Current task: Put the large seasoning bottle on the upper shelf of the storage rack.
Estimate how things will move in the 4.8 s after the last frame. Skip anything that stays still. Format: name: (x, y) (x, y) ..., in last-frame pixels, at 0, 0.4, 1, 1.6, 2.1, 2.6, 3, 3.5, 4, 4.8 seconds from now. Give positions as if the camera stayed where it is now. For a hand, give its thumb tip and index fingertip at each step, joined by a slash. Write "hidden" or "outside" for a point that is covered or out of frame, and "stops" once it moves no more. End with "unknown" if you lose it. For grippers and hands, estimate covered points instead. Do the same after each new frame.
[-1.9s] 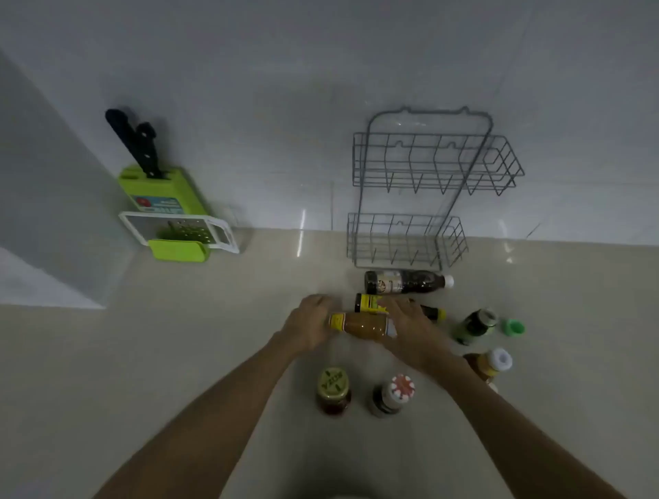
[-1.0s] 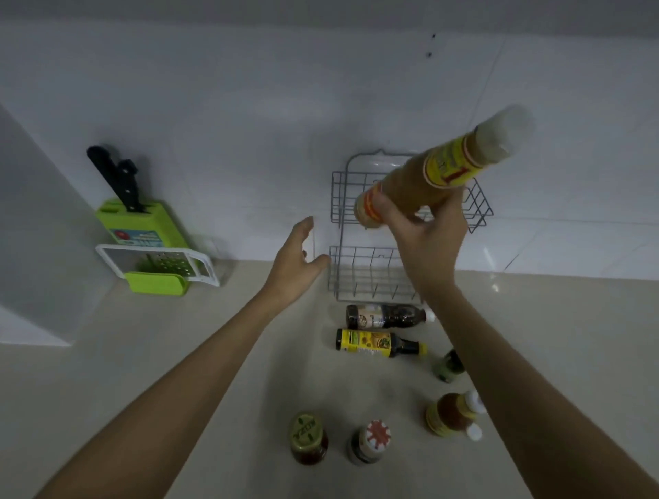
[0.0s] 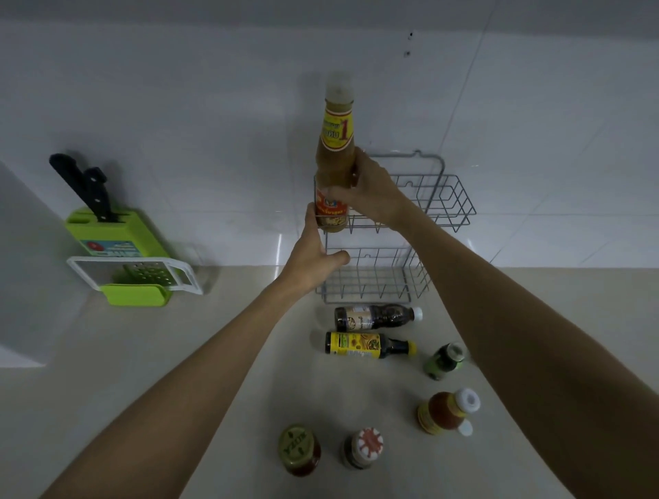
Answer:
large dark bottle with white cap: (377, 317) (377, 317) (372, 312) (403, 217) (371, 176) stops
Maggi bottle with yellow cap: (369, 345) (369, 345) (369, 345) (369, 345) (369, 345) (369, 345) (361, 317) (381, 263) (422, 166) (407, 179)
left hand: (350, 255)/(317, 203) (323, 282)/(305, 245) (343, 332)/(342, 305) (373, 285)/(347, 226) (321, 176)/(329, 169) (311, 260)/(297, 253) (347, 351)/(342, 318) (344, 300)/(333, 263) (360, 228)/(315, 175) (294, 320)/(303, 301)
right hand: (322, 191)/(336, 161) (371, 274)/(366, 263) (388, 316)/(376, 296) (385, 229)/(410, 201) (361, 184)/(378, 154) (368, 358)/(358, 318) (376, 314)/(356, 304) (367, 256)/(431, 221) (420, 176)/(428, 135) (364, 271)/(364, 245)

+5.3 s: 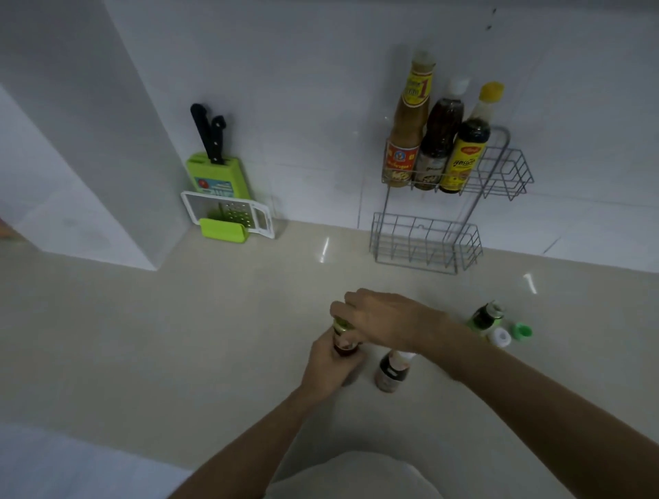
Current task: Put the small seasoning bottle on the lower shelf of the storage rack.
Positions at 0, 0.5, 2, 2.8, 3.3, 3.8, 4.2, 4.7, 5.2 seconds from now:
red sauce bottle with gold cap: (346, 343) (342, 316) (401, 232) (388, 223) stops
dark bottle with red and white cap: (392, 370) (392, 370) (392, 370) (392, 370) (392, 370) (399, 361) (385, 360) (385, 374) (380, 361)
left hand: (361, 357)/(357, 349) (360, 328)/(352, 324) (393, 283)/(382, 246) (381, 266)/(373, 238) (371, 287)/(372, 258) (415, 379)/(414, 368) (397, 373)/(405, 372) (406, 394)/(405, 390) (407, 369)/(401, 363)
right hand: (338, 332)/(336, 308) (340, 270)/(368, 266) (388, 243)/(398, 218) (383, 224)/(393, 208) (397, 246)/(398, 237) (413, 350)/(409, 334) (421, 310)/(421, 292) (429, 319)/(446, 315) (422, 299)/(442, 302)

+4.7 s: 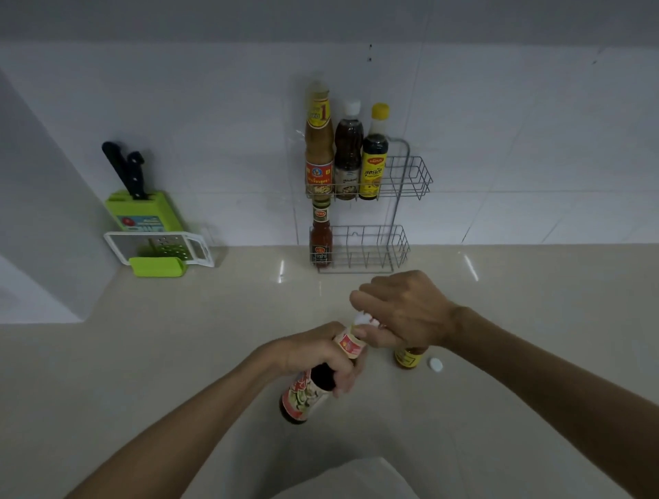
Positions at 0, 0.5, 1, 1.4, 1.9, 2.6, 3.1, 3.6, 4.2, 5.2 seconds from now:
dark bottle with red and white cap: (325, 372) (320, 361) (352, 274) (363, 244) (346, 230) (343, 236) stops
orange chili sauce bottle with yellow label: (410, 355) (410, 355) (410, 355) (410, 355) (410, 355) (410, 355) (415, 345) (393, 338) (367, 335) (367, 306)
small white bottle cap: (436, 364) (436, 364) (436, 364) (436, 364) (436, 364) (436, 364) (431, 335) (426, 298) (405, 282) hidden
left hand: (343, 385)/(344, 383) (344, 363)/(338, 359) (359, 332)/(350, 303) (349, 299)/(328, 253) (322, 255)/(316, 218) (335, 266)/(326, 236) (423, 365)/(418, 333) (403, 356)/(406, 338) (360, 347)/(389, 346) (380, 332)/(374, 312)
right hand: (348, 311)/(367, 306) (342, 295)/(364, 295) (356, 209)/(373, 225) (354, 252)/(365, 233) (345, 236)/(350, 220) (396, 243)/(387, 225) (435, 381)/(421, 363) (429, 300)/(422, 290) (410, 282)/(397, 268) (386, 269)/(396, 273)

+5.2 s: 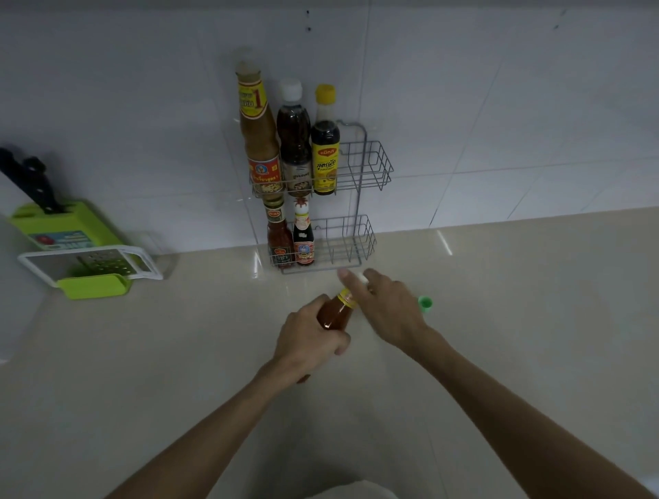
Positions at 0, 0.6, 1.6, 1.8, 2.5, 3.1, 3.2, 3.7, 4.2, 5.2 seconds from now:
orange chili sauce bottle with yellow label: (329, 320) (339, 265) (326, 233) stops
small dark bottle with green label: (386, 308) (386, 308) (386, 308) (386, 308) (383, 300) (362, 306) (362, 306) (367, 318) (363, 310) (358, 224)
green bottle cap: (424, 303) (424, 303) (424, 303) (424, 303) (415, 284) (385, 289) (388, 288) (397, 313) (381, 269) (361, 212)
small white bottle cap: hidden (364, 229) (326, 204) stops
left hand: (345, 350)/(337, 326) (339, 307)/(327, 272) (299, 262)/(261, 239) (322, 290)/(286, 265) (394, 314)/(386, 298) (365, 329)/(371, 313) (368, 331)/(374, 312) (374, 341)/(386, 314) (366, 327)/(360, 293) (344, 260)/(321, 231)
right hand: (346, 279)/(358, 280) (329, 265)/(340, 244) (347, 235)/(348, 205) (414, 287)/(404, 255) (411, 294)/(411, 270) (385, 296)/(379, 281) (378, 286)/(384, 282) (382, 296)/(404, 298) (381, 292)/(390, 299) (356, 230)/(361, 214)

